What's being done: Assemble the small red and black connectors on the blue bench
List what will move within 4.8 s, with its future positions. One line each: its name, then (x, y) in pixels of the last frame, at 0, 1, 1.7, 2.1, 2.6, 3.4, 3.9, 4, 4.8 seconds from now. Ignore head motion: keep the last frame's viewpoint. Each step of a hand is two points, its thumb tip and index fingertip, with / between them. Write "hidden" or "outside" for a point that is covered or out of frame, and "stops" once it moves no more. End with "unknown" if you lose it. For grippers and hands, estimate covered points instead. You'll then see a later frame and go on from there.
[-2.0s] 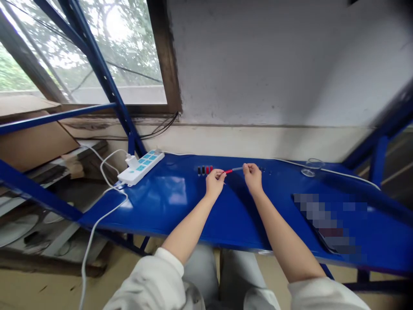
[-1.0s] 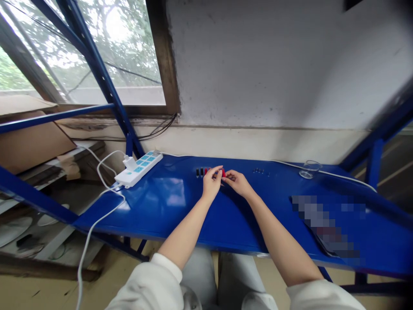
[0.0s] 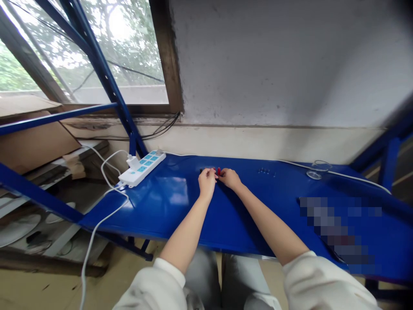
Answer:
small red connector: (219, 172) (220, 171) (220, 171) (224, 172) (230, 173) (231, 176) (229, 176) (227, 178) (236, 174)
left hand: (213, 170)/(216, 173) (229, 181)/(230, 186) (218, 178)/(216, 168) (222, 178)/(219, 163) (223, 173)/(226, 171) (225, 171)/(226, 178) (225, 170)/(225, 176) (225, 171)/(225, 176) (228, 179)/(228, 183)
right hand: (219, 178)/(220, 177) (235, 177)/(236, 183) (234, 178)/(235, 184) (233, 178)/(234, 183) (238, 173)/(237, 180) (237, 171)/(237, 182) (235, 172)/(233, 175) (230, 177)/(229, 178) (234, 176)/(236, 178)

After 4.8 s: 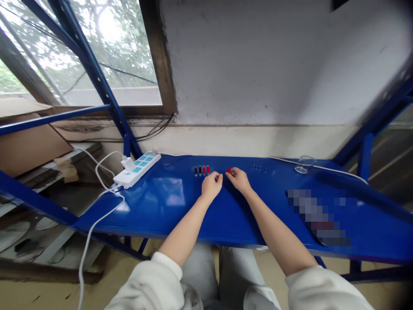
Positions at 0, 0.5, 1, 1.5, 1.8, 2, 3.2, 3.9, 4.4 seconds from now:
small red connector: (228, 171) (229, 161) stops
small red connector: (208, 169) (208, 169) (208, 169) (208, 169) hidden hidden (221, 172) (224, 174) (221, 176)
left hand: (221, 176)/(221, 179) (222, 181)/(223, 184) (223, 181)/(224, 184) (221, 180)/(222, 176) (214, 177)/(209, 162) (211, 175)/(206, 161) (217, 167)/(218, 172) (224, 171)/(222, 174) (220, 169)/(222, 173)
right hand: (227, 173)/(229, 175) (229, 166)/(231, 167) (229, 167)/(231, 167) (232, 167)/(231, 166) (231, 168)/(232, 167) (235, 169)/(237, 166) (225, 172)/(225, 174) (230, 168)/(229, 168) (220, 179)/(222, 181)

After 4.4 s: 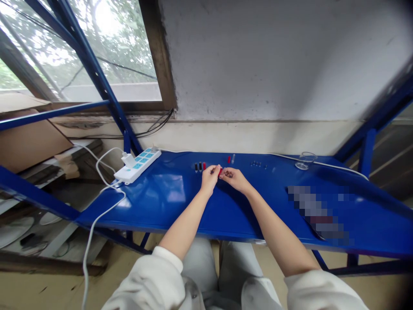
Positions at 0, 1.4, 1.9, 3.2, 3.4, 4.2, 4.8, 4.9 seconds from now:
small red connector: (221, 172) (228, 161) stops
small red connector: (205, 166) (205, 166) (205, 166) (224, 167) (224, 167) (217, 166) (221, 172) (221, 172)
right hand: (220, 175)/(222, 177) (229, 165)/(231, 166) (233, 166)/(235, 167) (229, 163)/(230, 174) (228, 163)/(231, 173) (225, 169)/(226, 170) (223, 170)/(223, 172) (221, 172)/(222, 173)

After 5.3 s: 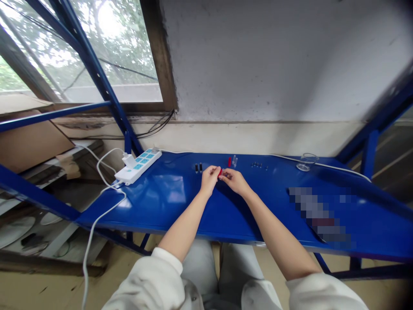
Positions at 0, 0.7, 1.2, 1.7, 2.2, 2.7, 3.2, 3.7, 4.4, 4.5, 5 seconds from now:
small red connector: (221, 172) (230, 165) stops
small black connector: (201, 167) (201, 167) (201, 167) (201, 167) (207, 168) (213, 168) (221, 166) (223, 168) (219, 169) stops
left hand: (220, 168)/(221, 172) (218, 176)/(221, 178) (220, 176)/(223, 177) (220, 176)/(223, 178) (208, 171)/(201, 159) (211, 167)/(214, 166) (220, 166)/(221, 165) (219, 165)/(220, 168) (214, 164)/(214, 176) (214, 164)/(214, 176) (212, 163)/(214, 172)
right hand: (220, 177)/(221, 178) (231, 169)/(233, 170) (230, 169)/(231, 170) (234, 169)/(236, 172) (234, 171)/(239, 173) (230, 168)/(232, 175) (230, 164)/(229, 174) (229, 167)/(228, 175) (227, 168)/(226, 175) (227, 168)/(225, 174) (225, 170)/(224, 166)

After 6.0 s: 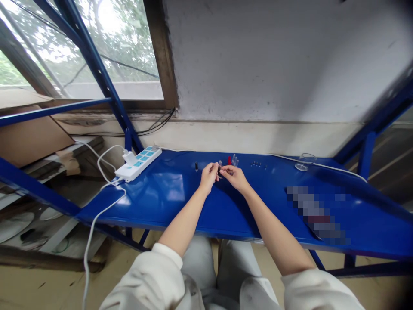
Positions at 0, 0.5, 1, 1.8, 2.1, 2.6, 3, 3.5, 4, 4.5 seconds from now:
small black connector: (219, 171) (222, 170) (233, 169) (229, 168) stops
small black connector: (196, 165) (196, 165) (196, 165) (196, 165) (196, 165) (196, 165) (196, 165) (196, 166) (212, 165) (217, 166)
clear plastic sleeve: (220, 164) hidden hidden hidden (236, 168) stops
left hand: (219, 163)/(219, 169) (220, 166)/(220, 168) (219, 168)/(220, 171) (220, 171)/(221, 173) (220, 172)/(222, 174) (221, 172)/(223, 172) (204, 166)/(188, 158) (202, 165)/(193, 162) (214, 162)/(212, 163) (219, 164)/(219, 164)
right hand: (221, 171)/(220, 171) (221, 174)/(223, 175) (232, 172)/(234, 174) (229, 170)/(231, 172) (235, 171)/(235, 170) (234, 171)/(237, 173) (235, 173)/(239, 175) (229, 174)/(233, 182) (221, 169)/(221, 175) (224, 166)/(223, 174)

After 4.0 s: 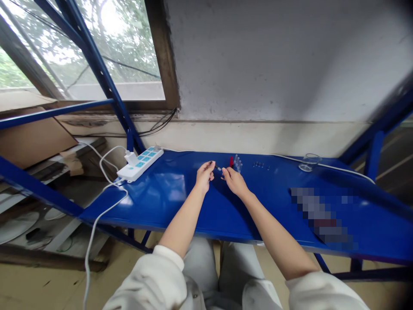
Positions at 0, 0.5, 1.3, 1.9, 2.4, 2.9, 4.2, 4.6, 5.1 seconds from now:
small black connector: (214, 166) (219, 167) (219, 167) (216, 166) (219, 165) (214, 163) (230, 171) stops
clear plastic sleeve: (219, 170) hidden hidden (223, 172) (224, 170) (226, 171) (238, 172) stops
left hand: (216, 163)/(214, 163) (221, 165)/(221, 165) (218, 163)/(218, 164) (215, 162)/(216, 163) (220, 164)/(221, 164) (219, 163)/(216, 166) (233, 174)/(231, 174) (233, 176)/(232, 176) (233, 175)/(236, 167)
right hand: (223, 170)/(223, 176) (227, 167)/(225, 175) (225, 169)/(224, 171) (224, 171)/(223, 169) (225, 171)/(225, 169) (231, 179)/(231, 179) (240, 177)/(241, 177) stops

